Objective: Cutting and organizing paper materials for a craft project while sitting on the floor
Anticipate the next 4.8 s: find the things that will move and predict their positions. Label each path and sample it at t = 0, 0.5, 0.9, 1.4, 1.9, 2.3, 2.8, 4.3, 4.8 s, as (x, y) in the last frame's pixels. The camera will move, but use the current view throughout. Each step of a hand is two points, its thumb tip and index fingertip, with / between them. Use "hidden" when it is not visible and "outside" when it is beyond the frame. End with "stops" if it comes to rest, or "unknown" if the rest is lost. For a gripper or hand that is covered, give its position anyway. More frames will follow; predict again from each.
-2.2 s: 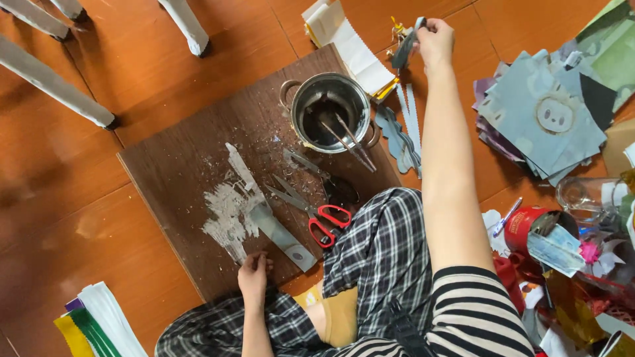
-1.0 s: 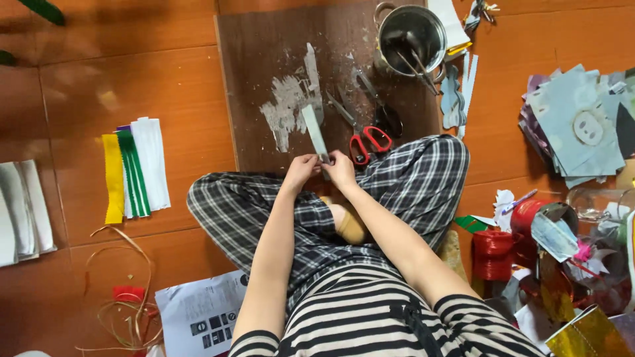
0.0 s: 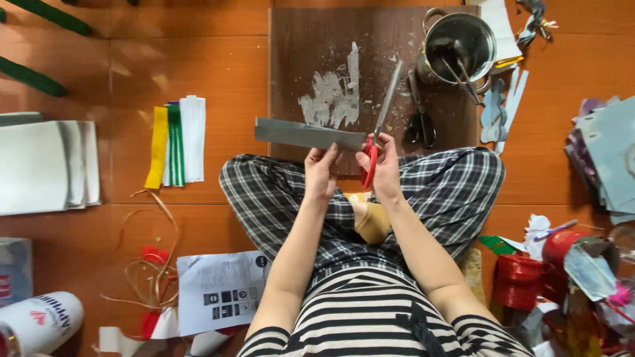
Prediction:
red-handled scissors: (375, 137) (340, 178) (344, 168) (342, 160) (335, 173) (333, 175) (336, 176) (334, 175) (341, 180)
folded grey-blue paper strip: (310, 135) (274, 146) (288, 145) (286, 131) (292, 92) (304, 95) (311, 107) (318, 131) (323, 148)
left hand: (334, 146)/(328, 142) (315, 140)/(310, 141) (325, 139)/(321, 144) (329, 140)/(324, 141) (315, 138)/(285, 107) (313, 146)/(293, 108) (315, 150)/(301, 115) (321, 147)/(318, 149) (327, 151)/(321, 155)
right hand: (356, 154)/(372, 136) (330, 192)/(324, 172) (334, 177)/(327, 178) (330, 183)/(327, 170) (329, 190)/(325, 183) (327, 188)/(320, 178) (337, 188)/(333, 185) (331, 187)/(328, 183) (333, 187)/(328, 180)

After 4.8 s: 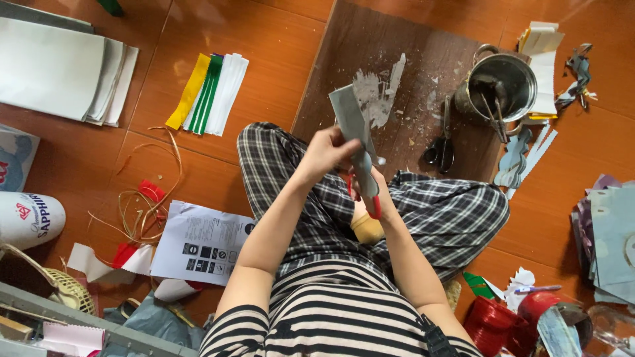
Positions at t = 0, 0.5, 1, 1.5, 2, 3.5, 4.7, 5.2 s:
red-handled scissors: (365, 174) (366, 165) (362, 170) (358, 172) (359, 178) (360, 166) (381, 142) (380, 150)
folded grey-blue paper strip: (356, 139) (357, 141) (353, 151) (366, 160) (348, 159) (341, 154) (343, 175) (340, 181)
wavy grey-blue paper offcut: hidden hidden hidden hidden hidden hidden (350, 154) (447, 144)
left hand: (360, 143)/(352, 145) (362, 137)/(355, 138) (356, 145)/(349, 147) (360, 133)/(356, 134) (350, 120)/(349, 131) (351, 147)/(352, 145) (359, 133)/(358, 137) (349, 142)/(349, 145)
right hand: (352, 180)/(349, 172) (352, 173)/(348, 173) (353, 181)/(352, 178) (347, 177)/(343, 168) (347, 186)/(345, 181) (356, 183)/(354, 175) (387, 157)/(382, 145) (480, 161)/(483, 152)

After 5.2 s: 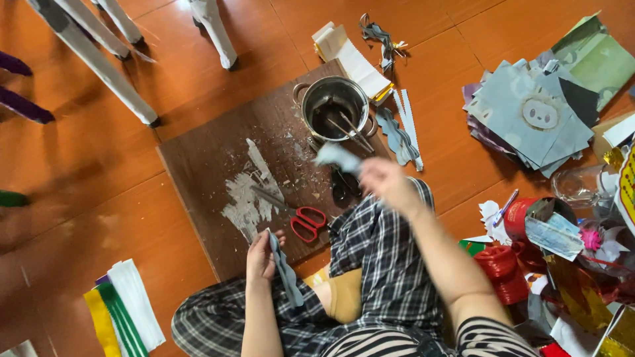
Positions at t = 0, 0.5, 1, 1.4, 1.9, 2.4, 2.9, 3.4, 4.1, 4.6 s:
red-handled scissors: (293, 212) (293, 212) (292, 211) (285, 212) (282, 251) (278, 302) (261, 332) (263, 348) outside outside
folded grey-blue paper strip: (285, 268) (292, 264) (287, 251) (274, 274) (244, 300) (179, 333) (216, 337) outside outside outside
wavy grey-blue paper offcut: (338, 157) (395, 18) (379, 65) stops
left hand: (264, 231)/(266, 232) (269, 231)/(274, 228) (254, 231)/(257, 227) (238, 271)/(240, 259) (217, 306)/(209, 293) (178, 337)/(176, 330) (215, 340)/(211, 337) outside outside outside
right hand: (361, 177)/(356, 169) (417, 31)/(423, 14) (315, 230)/(308, 211) (297, 229)/(291, 210) (282, 282)/(278, 259) (285, 324)/(273, 316) (268, 353)/(263, 344) outside outside outside

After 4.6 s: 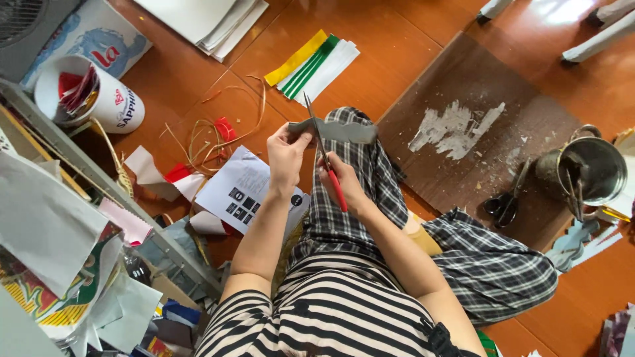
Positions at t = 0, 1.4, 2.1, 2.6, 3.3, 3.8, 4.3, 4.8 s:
red-handled scissors: (325, 161) (376, 191) (498, 189) (506, 211) stops
folded grey-blue paper strip: (332, 131) (263, 98) (418, 193) (443, 187) (623, 267) (577, 262) (570, 252) (570, 252)
left hand: (314, 129)/(309, 128) (263, 106)/(260, 105) (438, 160)/(440, 163) (453, 165)/(455, 161) (410, 195)/(412, 195) (411, 206)/(410, 207) (401, 202)/(401, 204) (402, 200)/(399, 204)
right hand: (320, 171)/(317, 166) (363, 195)/(361, 187) (478, 197)/(502, 192) (442, 206)/(453, 187) (584, 282)/(589, 284) (577, 277)/(575, 276) (568, 279)/(568, 276) (561, 268)/(595, 279)

